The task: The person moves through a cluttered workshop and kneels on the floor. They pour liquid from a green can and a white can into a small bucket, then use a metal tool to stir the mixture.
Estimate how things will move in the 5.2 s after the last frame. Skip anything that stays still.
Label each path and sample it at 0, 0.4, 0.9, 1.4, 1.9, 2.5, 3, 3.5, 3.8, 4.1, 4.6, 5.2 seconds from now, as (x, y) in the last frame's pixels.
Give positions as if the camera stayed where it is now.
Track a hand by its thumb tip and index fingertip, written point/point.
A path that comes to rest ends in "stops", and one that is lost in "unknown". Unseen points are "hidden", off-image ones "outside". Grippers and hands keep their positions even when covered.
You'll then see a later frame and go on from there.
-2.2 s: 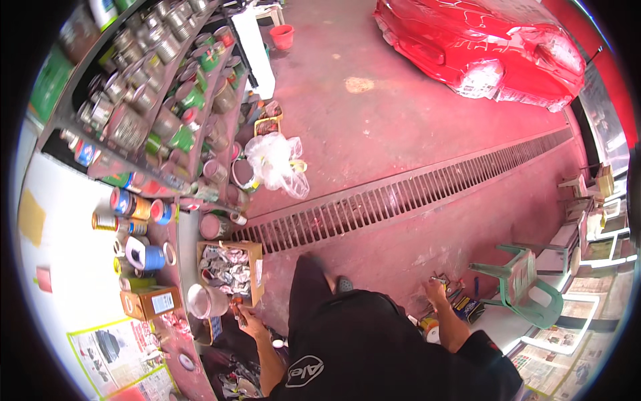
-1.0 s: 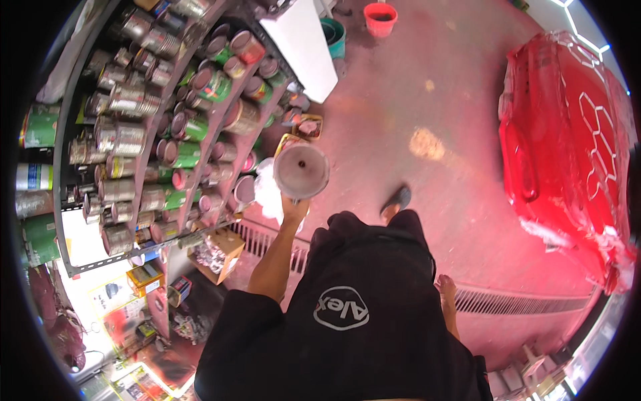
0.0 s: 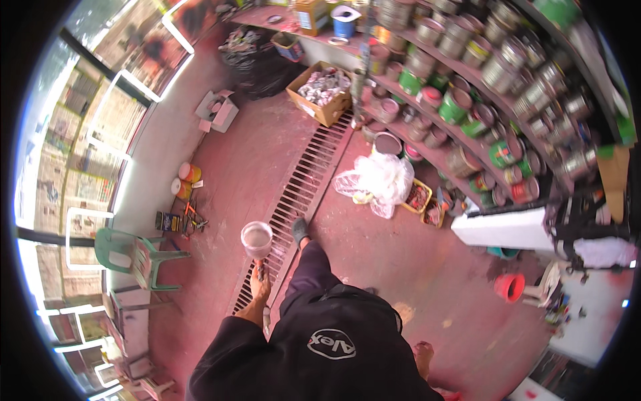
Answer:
orange spray gun with translucent cup: (257, 245) (202, 256) (186, 207) (185, 135) (173, 100) (168, 88) (166, 89) (182, 86) (177, 86) (175, 84) (180, 82) (187, 85)
left hand: (266, 268)/(263, 265) (220, 266)/(217, 264) (203, 206)/(199, 208) (197, 133)/(197, 139) (184, 95)/(184, 101) (189, 83)/(187, 88) (188, 85)/(187, 90) (190, 81)/(190, 88) (188, 81)/(188, 88) (189, 79)/(187, 86) (191, 76)/(191, 83) (197, 78)/(198, 85)
right hand: (417, 344)/(418, 342) (376, 225)/(377, 232) (300, 97)/(303, 102) (255, 34)/(259, 37) (240, 0)/(243, 0) outside outside stops

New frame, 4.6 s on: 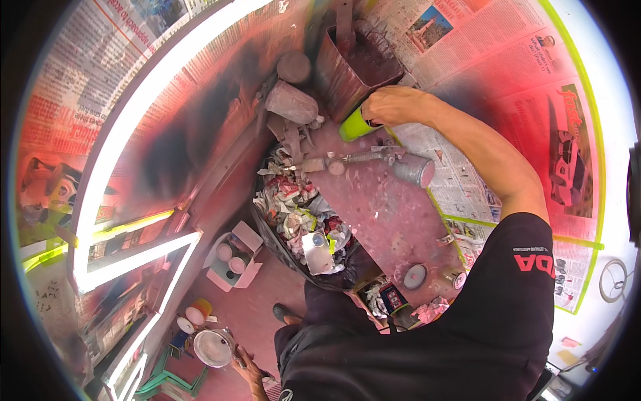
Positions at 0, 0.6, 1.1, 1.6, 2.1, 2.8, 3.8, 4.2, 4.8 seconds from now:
orange spray gun with translucent cup: (217, 348) (229, 345) (231, 345) (230, 339) (230, 340) (237, 320) (321, 279) (414, 254) (454, 241)
flat metal stirring stick: hidden hidden hidden hidden hidden (379, 103) (427, 224) (427, 321) (413, 343)
left hand: (240, 348)/(238, 346) (249, 345)/(248, 343) (250, 343)/(249, 341) (251, 339)/(250, 337) (251, 339)/(250, 337) (264, 318)/(259, 309) (314, 293)/(310, 285) (390, 273)/(379, 263) (429, 246)/(417, 239)
right hand: (376, 124)/(376, 118) (379, 119)/(366, 118) (375, 122)/(371, 123) (380, 132)/(380, 133) (379, 126)/(376, 123) (377, 104)/(396, 102) (429, 249)/(410, 241) (418, 347)/(409, 337) (401, 365)/(394, 358)

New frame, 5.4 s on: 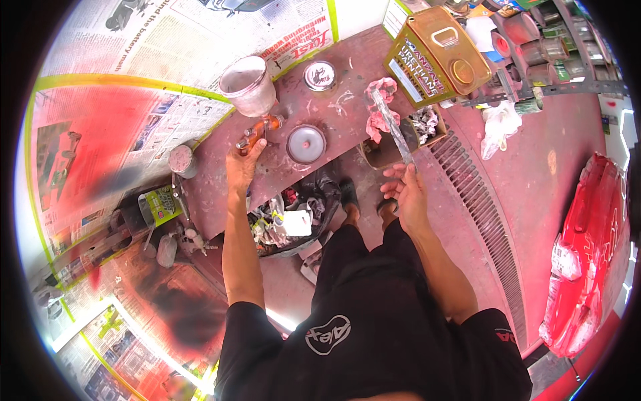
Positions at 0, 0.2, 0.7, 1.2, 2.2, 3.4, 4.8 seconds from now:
orange spray gun with translucent cup: (253, 98) (251, 100) (251, 100) (251, 100) (251, 100) (242, 97) (532, 139)
flat metal stirring stick: (394, 130) (382, 126) (343, 130) (330, 123) (366, 145) (464, 237) (521, 285)
crumpled pink rags: (381, 107) (381, 107) (381, 107) (375, 111) (350, 110) (356, 77) (356, 77)
left hand: (264, 141)/(255, 139) (251, 141)/(225, 139) (351, 157)/(358, 155) (337, 158)/(342, 158) (369, 164)/(367, 173) (260, 138)/(256, 137) (529, 164)/(526, 156)
right hand: (413, 168)/(394, 167) (402, 165)/(383, 165) (369, 169)/(356, 171) (376, 113)/(377, 91) (368, 93)/(355, 110) (455, 241)/(451, 254) (518, 285)/(515, 290)

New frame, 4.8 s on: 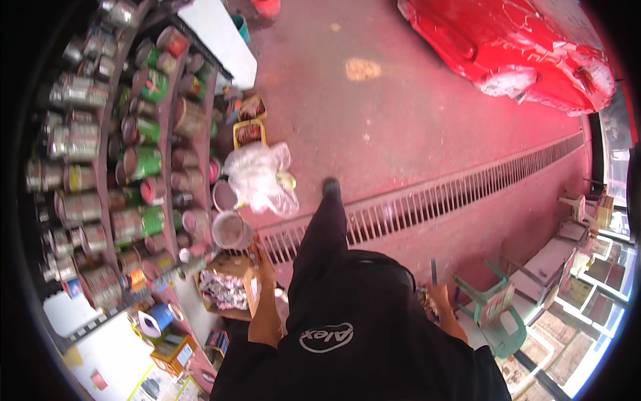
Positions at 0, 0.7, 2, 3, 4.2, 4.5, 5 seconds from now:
orange spray gun with translucent cup: (236, 234) (264, 45) outside outside outside stops
flat metal stirring stick: (435, 274) (444, 64) outside outside outside stops
left hand: (262, 248)/(258, 242) (280, 69)/(273, 72) outside outside outside outside outside
right hand: (428, 282)/(428, 289) (436, 90)/(439, 99) outside outside outside stops

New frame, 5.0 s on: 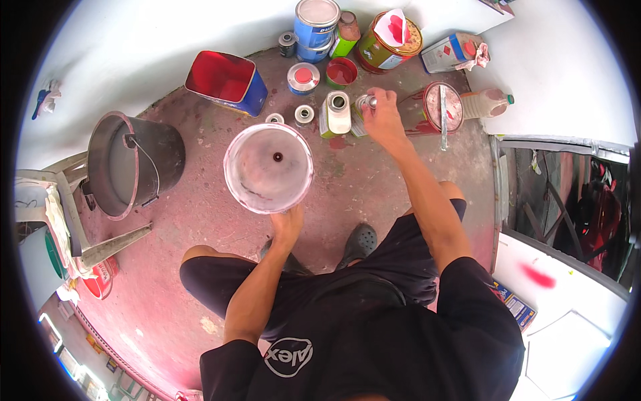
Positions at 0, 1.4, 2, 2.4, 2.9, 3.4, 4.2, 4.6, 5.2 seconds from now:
orange spray gun with translucent cup: (270, 168) (333, 152) (347, 154) (349, 154) (349, 155) (352, 157) (355, 155) (349, 156) (308, 163)
green Nippon Paint can: (365, 112) (423, 130) (420, 135) (428, 135) (439, 136) (448, 142) (450, 137) (431, 142) (387, 109)
left hand: (296, 185)/(291, 176) (319, 183)/(309, 169) (328, 183)/(318, 169) (329, 184)/(317, 169) (331, 186)/(321, 170) (333, 187)/(325, 171) (338, 185)/(328, 171) (334, 187)/(327, 173) (309, 195)/(307, 187)
right hand: (364, 106)/(372, 94) (423, 156)/(449, 111) (439, 164)/(439, 125) (451, 168)/(441, 130) (446, 171)/(442, 138) (449, 171)/(446, 142) (452, 167)/(447, 139) (431, 161)/(458, 125) (378, 113)/(400, 107)

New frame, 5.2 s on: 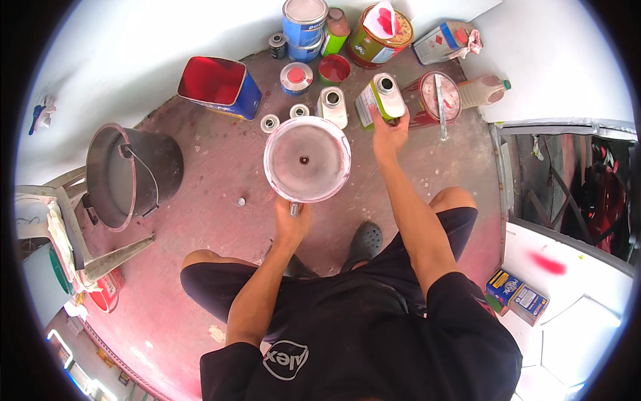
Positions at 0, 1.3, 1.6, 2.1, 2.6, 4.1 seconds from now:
orange spray gun with translucent cup: (306, 162) (280, 171) (243, 169) (221, 187) (253, 160) (324, 155)
green Nippon Paint can: (382, 101) (364, 107) stops
small round metal can: (269, 124) (269, 124) (269, 124) (270, 124) (301, 126) (321, 150)
left hand: (308, 195)/(306, 187) (291, 199)/(287, 191) (274, 186)/(271, 182) (256, 191)/(257, 191) (271, 185)/(268, 180) (306, 187)/(295, 168)
right hand: (374, 107)/(396, 100) (311, 128)/(351, 110) (316, 163)/(330, 148) (263, 132)/(281, 110) (294, 142)/(315, 103) (359, 169)/(316, 123)

